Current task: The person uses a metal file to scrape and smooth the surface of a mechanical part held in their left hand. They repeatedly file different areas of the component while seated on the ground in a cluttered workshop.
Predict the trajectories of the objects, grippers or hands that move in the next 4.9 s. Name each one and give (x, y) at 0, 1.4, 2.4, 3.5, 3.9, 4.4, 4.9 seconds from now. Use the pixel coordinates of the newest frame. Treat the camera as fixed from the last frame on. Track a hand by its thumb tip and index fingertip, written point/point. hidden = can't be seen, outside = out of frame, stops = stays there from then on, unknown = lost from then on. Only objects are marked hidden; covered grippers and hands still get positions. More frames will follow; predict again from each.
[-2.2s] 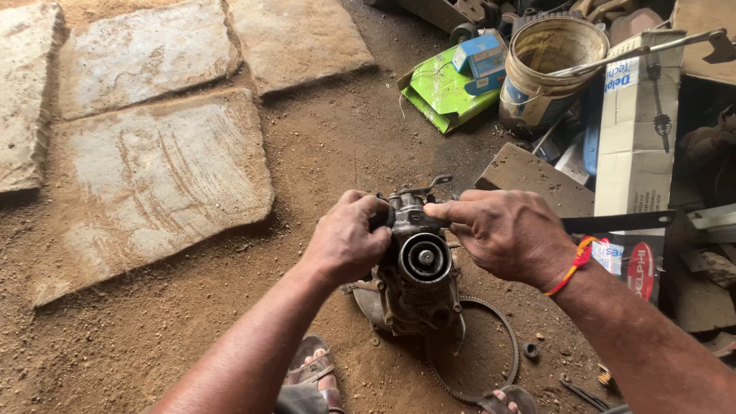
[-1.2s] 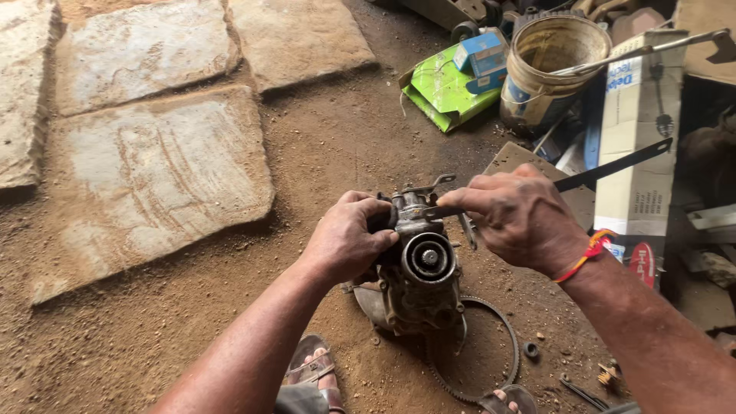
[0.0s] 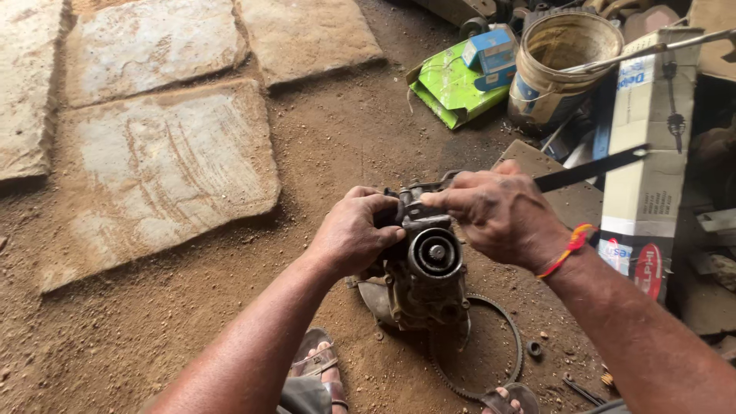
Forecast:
long flat metal file blade: (543, 183) (542, 187) (542, 196) (542, 166) (541, 160) (539, 135) (549, 168)
left hand: (400, 235)/(396, 204) (407, 236)/(401, 202) (402, 239)/(401, 201) (385, 222)/(401, 208) (381, 227)/(395, 222) (382, 224)/(394, 222) (390, 214)/(404, 212)
right hand: (444, 209)/(421, 203) (461, 213)/(428, 206) (455, 210)/(427, 204) (427, 207)/(424, 205) (430, 203)/(427, 205) (428, 207)/(428, 208) (432, 198)/(422, 199)

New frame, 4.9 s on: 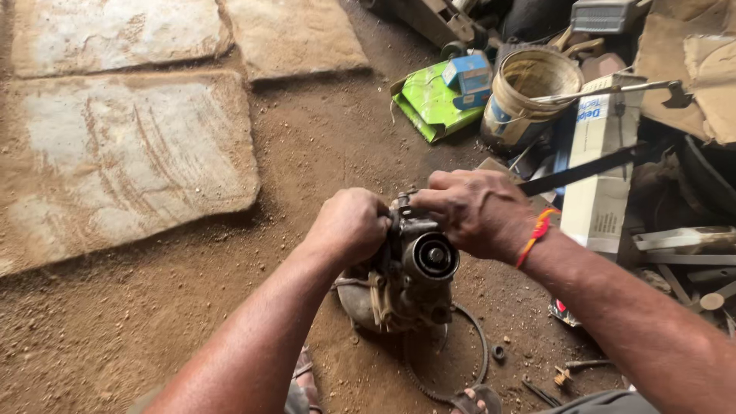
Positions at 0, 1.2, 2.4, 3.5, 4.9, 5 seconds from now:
long flat metal file blade: (536, 186) (526, 174) (493, 105) (539, 172) (531, 172) (552, 174)
left hand: (382, 220)/(394, 219) (396, 239)/(387, 232) (390, 238)/(382, 235) (392, 238)/(381, 235) (385, 231)/(381, 238) (384, 229)/(382, 232)
right hand: (428, 207)/(417, 207) (415, 182)/(408, 184) (404, 193)/(404, 198) (423, 200)/(425, 198) (434, 217)/(419, 216) (448, 202)/(437, 201)

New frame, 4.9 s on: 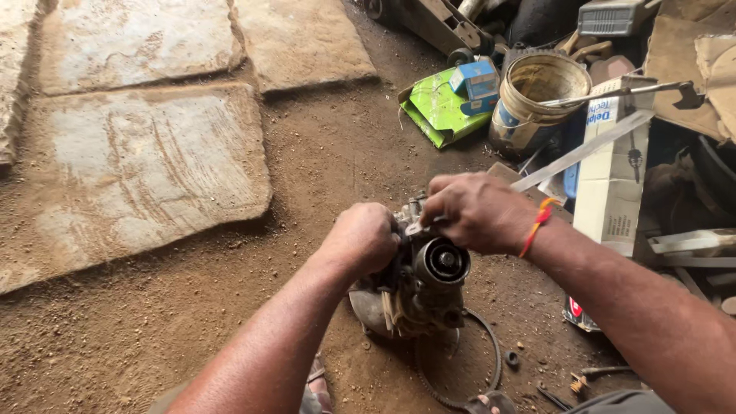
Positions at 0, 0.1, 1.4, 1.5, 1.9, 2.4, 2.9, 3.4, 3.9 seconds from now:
long flat metal file blade: (534, 178) (555, 180) (567, 221) (580, 241) (595, 261) (559, 232) (572, 225) (570, 223) hidden
left hand: (391, 237)/(387, 243) (389, 234)/(388, 238) (391, 223)/(395, 225) (388, 227)/(393, 227) (394, 235)/(390, 225) (395, 236)/(394, 235) stops
right hand: (438, 223)/(424, 222) (452, 208)/(442, 207) (463, 214)/(453, 210) (475, 211)/(468, 212) (492, 233)/(481, 223) (464, 235)/(455, 236) (472, 227)/(466, 226) (463, 232)/(459, 228) (455, 227)/(448, 229)

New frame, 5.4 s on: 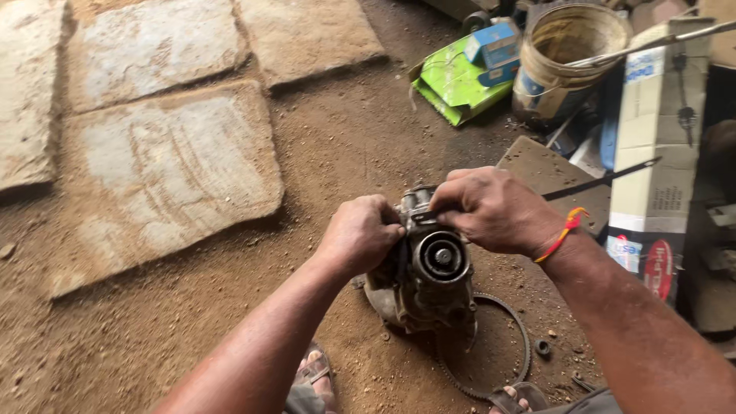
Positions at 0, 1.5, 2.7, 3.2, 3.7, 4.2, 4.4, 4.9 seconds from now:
long flat metal file blade: (550, 195) (642, 228) (583, 212) (488, 118) (558, 112) (488, 147) (480, 154) (491, 103)
small dark scrap of sandpaper: hidden (369, 207) (422, 197) (413, 192) (378, 235) (386, 248) stops
left hand: (401, 230)/(394, 225) (364, 213)/(359, 200) (433, 217)/(434, 187) (409, 165)/(402, 163) (387, 216)/(382, 210) (397, 226)/(389, 215) stops
right hand: (441, 218)/(435, 213) (521, 202)/(518, 188) (458, 214)/(450, 209) (484, 160)/(482, 160) (492, 161)/(500, 154) (448, 179)/(460, 163) stops

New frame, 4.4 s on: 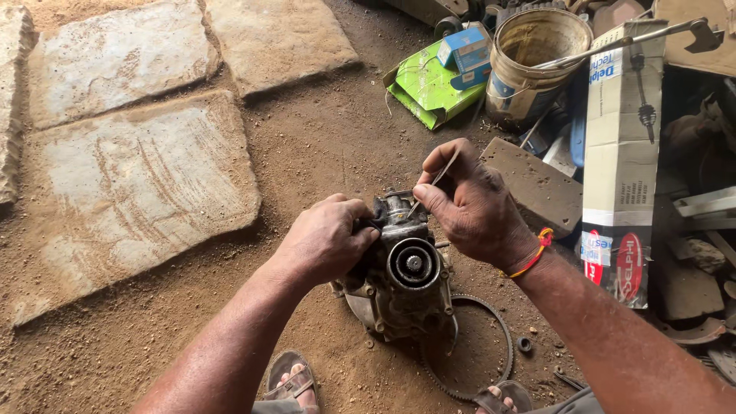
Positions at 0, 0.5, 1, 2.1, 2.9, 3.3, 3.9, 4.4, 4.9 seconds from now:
long flat metal file blade: (453, 159) (463, 107) (478, 116) (489, 133) (570, 149) (581, 176) (586, 180) (571, 177) (567, 201)
right hand: (422, 188)/(433, 170) (421, 183)/(436, 168) (425, 182)/(434, 165) (446, 188)/(444, 170) (430, 196)/(443, 184) (430, 201)/(442, 195) (423, 203)/(435, 198) (428, 199)/(440, 194) (424, 206)/(434, 203)

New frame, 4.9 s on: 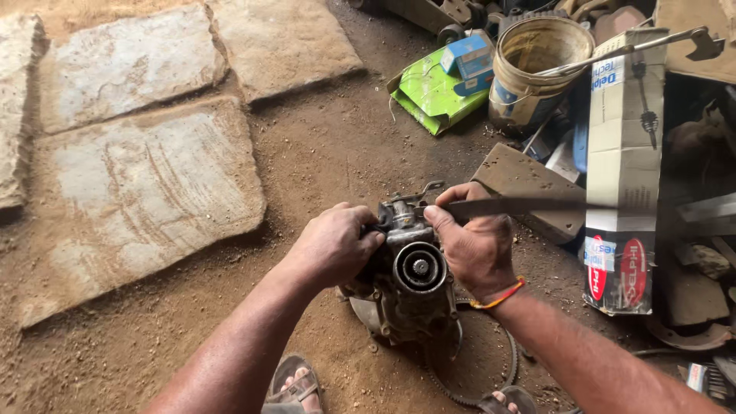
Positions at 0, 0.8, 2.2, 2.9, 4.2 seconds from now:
long flat metal file blade: (569, 206) (556, 150) (550, 162) (557, 168) (561, 164)
left hand: (381, 235)/(373, 228) (375, 253)/(369, 245) (368, 258)/(369, 255) (370, 260)/(368, 247) (369, 257)/(368, 243)
right hand: (429, 210)/(439, 207) (417, 204)/(426, 204) (411, 208)/(419, 208) (413, 203)/(422, 202) (420, 204)/(429, 199)

